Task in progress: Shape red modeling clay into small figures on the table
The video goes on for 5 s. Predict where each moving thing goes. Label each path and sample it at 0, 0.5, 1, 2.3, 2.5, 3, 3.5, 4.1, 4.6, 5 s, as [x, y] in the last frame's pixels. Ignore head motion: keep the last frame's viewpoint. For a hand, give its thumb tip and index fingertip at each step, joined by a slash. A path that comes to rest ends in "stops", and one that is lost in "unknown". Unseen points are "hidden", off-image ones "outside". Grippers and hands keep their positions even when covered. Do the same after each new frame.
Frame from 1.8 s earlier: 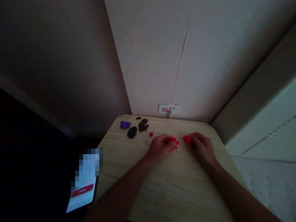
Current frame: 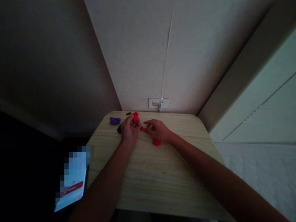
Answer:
red clay flower-shaped figure: [136, 117] [150, 128] [151, 131] hidden hidden [151, 133] stops
small red clay piece: [142, 128] [160, 127] [163, 126] [159, 129] [159, 129] [162, 126] [166, 124] [161, 128] [162, 128] [162, 130]
left hand: [134, 115]/[135, 116] [152, 127]/[149, 122] [154, 132]/[153, 133] [155, 129]/[157, 128] [155, 129]/[158, 128] [158, 130]/[157, 128] [154, 125]/[154, 122] [161, 129]/[160, 128] stops
right hand: [144, 130]/[143, 124] [162, 127]/[161, 125] [162, 127]/[160, 126] [157, 130]/[158, 131] [157, 134]/[159, 130] [158, 133]/[160, 132] [165, 125]/[167, 126] [162, 128]/[162, 130] [161, 131]/[158, 127] [158, 134]/[159, 132]

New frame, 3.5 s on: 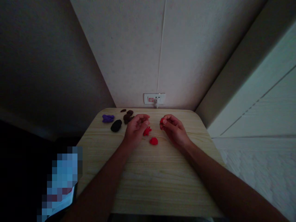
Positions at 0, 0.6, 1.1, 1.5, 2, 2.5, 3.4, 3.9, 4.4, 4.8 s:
small red clay piece: [162, 121] [157, 125] [158, 126] [159, 128] [159, 129] [159, 127] [148, 120] hidden hidden hidden
left hand: [150, 122]/[150, 120] [157, 127]/[157, 125] [157, 128]/[155, 126] [157, 128]/[155, 126] [158, 130]/[157, 126] [159, 130]/[158, 124] [146, 119]/[147, 117] [141, 116]/[139, 117] [136, 124]/[139, 123] [137, 127]/[138, 131]
right hand: [162, 123]/[164, 123] [158, 126]/[158, 128] [158, 129]/[154, 124] [155, 132]/[156, 130] [156, 131]/[157, 132] [160, 126]/[158, 129] [159, 125]/[156, 122] [158, 126]/[164, 129] [160, 124]/[160, 126] [158, 125]/[159, 130]

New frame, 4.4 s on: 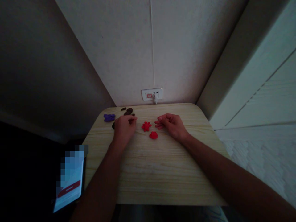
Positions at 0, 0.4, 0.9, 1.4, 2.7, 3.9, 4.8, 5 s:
red clay flower-shaped figure: [146, 126] [146, 126] [148, 125] [146, 119] [152, 116] stops
left hand: [135, 119]/[138, 118] [137, 122]/[138, 127] [148, 124]/[146, 121] [149, 121]/[146, 119] [157, 120]/[154, 114] stops
right hand: [158, 117]/[159, 120] [156, 118]/[158, 123] [158, 115]/[158, 124] [157, 117]/[158, 122] [160, 115]/[160, 117] [159, 117]/[161, 114] [162, 113]/[161, 114] [161, 114]/[164, 117]

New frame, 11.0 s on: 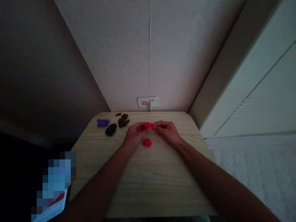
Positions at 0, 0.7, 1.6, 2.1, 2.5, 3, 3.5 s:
red clay flower-shaped figure: [148, 126] [148, 125] [149, 126] [148, 130] [148, 131] stops
left hand: [153, 130]/[149, 124] [152, 128]/[150, 124] [151, 126]/[149, 124] [152, 131]/[145, 123] [152, 132]/[147, 124] [146, 126]/[142, 123] [125, 120]/[128, 118]
right hand: [153, 127]/[152, 126] [153, 126]/[152, 126] [156, 124]/[155, 119] [160, 121]/[157, 119] stops

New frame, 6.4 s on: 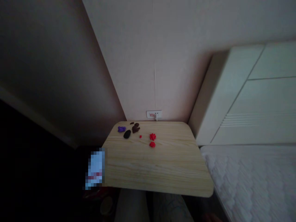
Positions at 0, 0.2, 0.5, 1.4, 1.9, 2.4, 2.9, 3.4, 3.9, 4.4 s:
rounded red clay lump: [152, 144] [152, 144] [152, 144] [157, 125] [160, 125] hidden hidden hidden [150, 137] [147, 142]

